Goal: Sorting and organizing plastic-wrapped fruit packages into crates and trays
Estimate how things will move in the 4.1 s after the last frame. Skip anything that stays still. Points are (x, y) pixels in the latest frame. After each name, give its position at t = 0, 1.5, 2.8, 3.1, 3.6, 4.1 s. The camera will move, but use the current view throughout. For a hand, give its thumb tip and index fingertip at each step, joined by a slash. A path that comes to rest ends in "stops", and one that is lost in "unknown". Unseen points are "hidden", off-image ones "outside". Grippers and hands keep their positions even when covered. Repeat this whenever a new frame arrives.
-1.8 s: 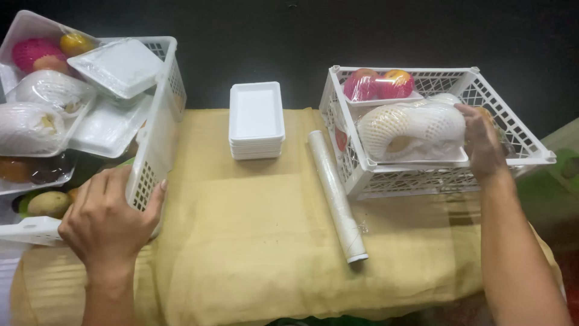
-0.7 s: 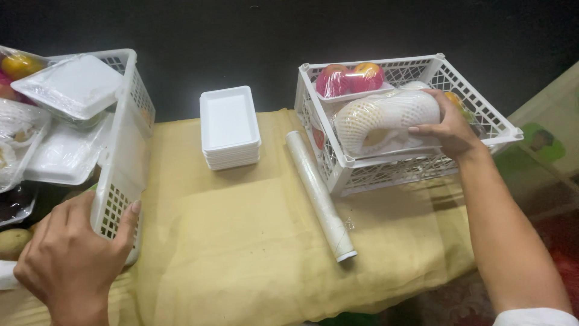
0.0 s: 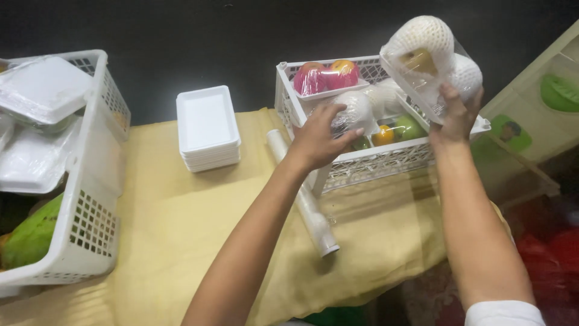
wrapped tray of two white-netted pears, yellow skin showing: (432, 69) (408, 92) (395, 102) stops
left hand: (361, 130)/(347, 108) (364, 142)/(343, 125) (364, 141)/(343, 126) (363, 141)/(341, 126) (332, 140)/(338, 131) (60, 191)/(30, 146)
right hand: (444, 86)/(464, 71) (403, 96)/(445, 96) (386, 123)/(413, 97) (386, 116)/(419, 77) (339, 135)/(341, 126) (339, 136)/(341, 131)

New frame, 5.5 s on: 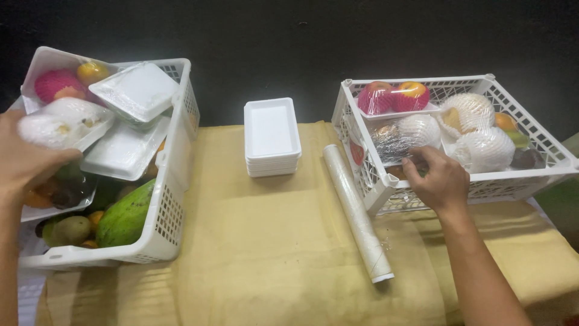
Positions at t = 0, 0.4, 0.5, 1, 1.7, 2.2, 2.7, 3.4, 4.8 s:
wrapped tray of two pears covered in white netting: (65, 125) (59, 125) (57, 125) (45, 125) (299, 180) (298, 173) (305, 183) (303, 178) (500, 69)
right hand: (406, 159)/(410, 154) (405, 158)/(409, 153) (405, 157)/(408, 152) (369, 162)/(373, 144) (364, 156)/(320, 156) (348, 157)/(323, 162) (336, 148)/(334, 149) (339, 180)/(351, 159) (527, 54)/(537, 66)

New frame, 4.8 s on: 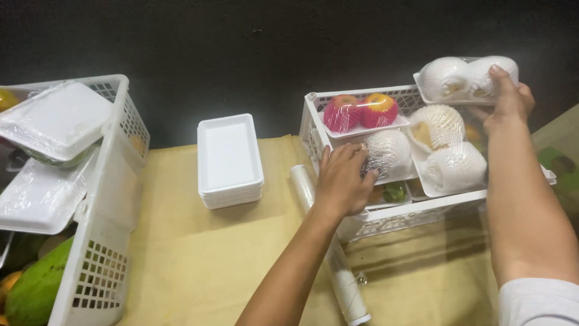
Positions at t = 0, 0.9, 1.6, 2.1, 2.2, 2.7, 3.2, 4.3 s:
wrapped tray of two pears covered in white netting: (468, 81) (474, 82) (447, 95) (440, 93) (438, 93) (439, 93) (444, 96) (446, 97)
right hand: (495, 68)/(505, 79) (506, 67)/(516, 76) (475, 79)/(481, 97) (443, 73)/(485, 79) (441, 73)/(485, 77) (431, 90)/(477, 90) (418, 113)/(458, 79) (416, 123)/(454, 104)

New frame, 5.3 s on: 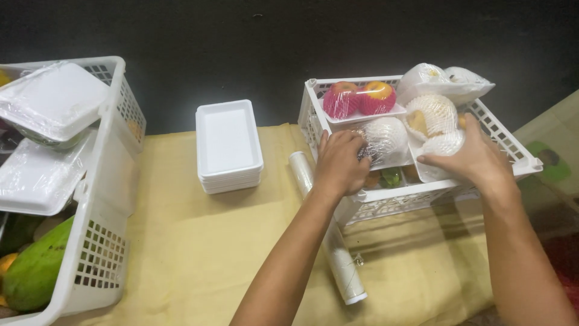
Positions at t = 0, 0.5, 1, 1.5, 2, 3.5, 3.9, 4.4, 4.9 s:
wrapped tray of two white-netted pears, yellow skin showing: (439, 136) (451, 129) (489, 120) (409, 143) (409, 149) (442, 135) stops
left hand: (369, 156)/(367, 149) (367, 156)/(366, 143) (370, 149)/(366, 142) (396, 149)/(359, 116) (407, 166)/(372, 121) (395, 161)/(384, 130) stops
right hand: (422, 159)/(462, 120) (453, 140)/(476, 113) (503, 117)/(515, 95) (430, 167)/(430, 109) (422, 180)/(438, 124) (435, 164)/(482, 144) (473, 72)/(480, 88) (467, 89)/(467, 88) (457, 94)/(452, 92)

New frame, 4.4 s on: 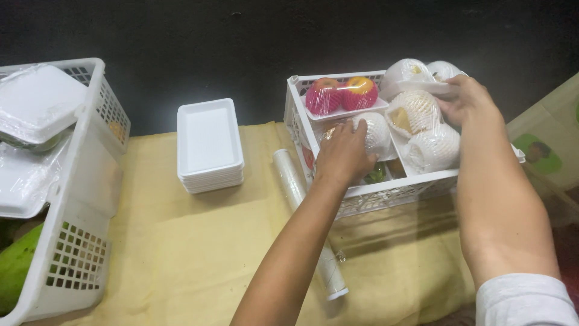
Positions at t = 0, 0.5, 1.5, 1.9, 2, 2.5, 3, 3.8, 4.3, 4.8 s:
wrapped tray with green mango, orange and dark fruit: (36, 104) (36, 104) (36, 104) (36, 104) (36, 104) (28, 104) (41, 103) outside (212, 238) (234, 235)
left hand: (376, 156)/(363, 126) (376, 156)/(363, 126) (356, 135)/(355, 116) (111, 190)/(101, 159) outside (16, 102)/outside (48, 113)/outside outside (157, 289)/(151, 269) (220, 282)/(158, 263)
right hand: (448, 82)/(449, 81) (438, 87)/(434, 86) (347, 196)/(356, 165) (326, 217)/(339, 183) (321, 220)/(339, 184) (317, 220)/(337, 182) (315, 216)/(337, 182) (315, 218)/(336, 183) (286, 247)/(300, 186) (286, 211)/(265, 206)

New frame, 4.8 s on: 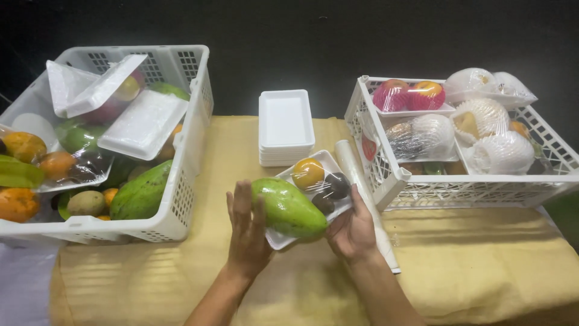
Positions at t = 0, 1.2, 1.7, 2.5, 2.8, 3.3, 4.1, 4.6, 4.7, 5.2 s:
wrapped tray with green mango, orange and dark fruit: (303, 199) (445, 138) (448, 136) (446, 143) (448, 141) (440, 144) stops
left hand: (293, 231)/(259, 198) (432, 128)/(411, 122) (435, 137)/(404, 112) (448, 179)/(435, 120) (443, 176)/(443, 130) (429, 180)/(428, 135) (123, 170)/(89, 135) (117, 138)/(89, 103) (116, 126)/(93, 100) (91, 88)/(86, 78)
right hand: (353, 184)/(336, 176) (486, 129)/(480, 119) (485, 124)/(484, 117) (470, 130)/(483, 125) (475, 127)/(479, 124) (472, 127)/(469, 115) (432, 150)/(446, 130) (253, 196)/(252, 172) (221, 191)/(219, 165) (226, 192)/(227, 170)

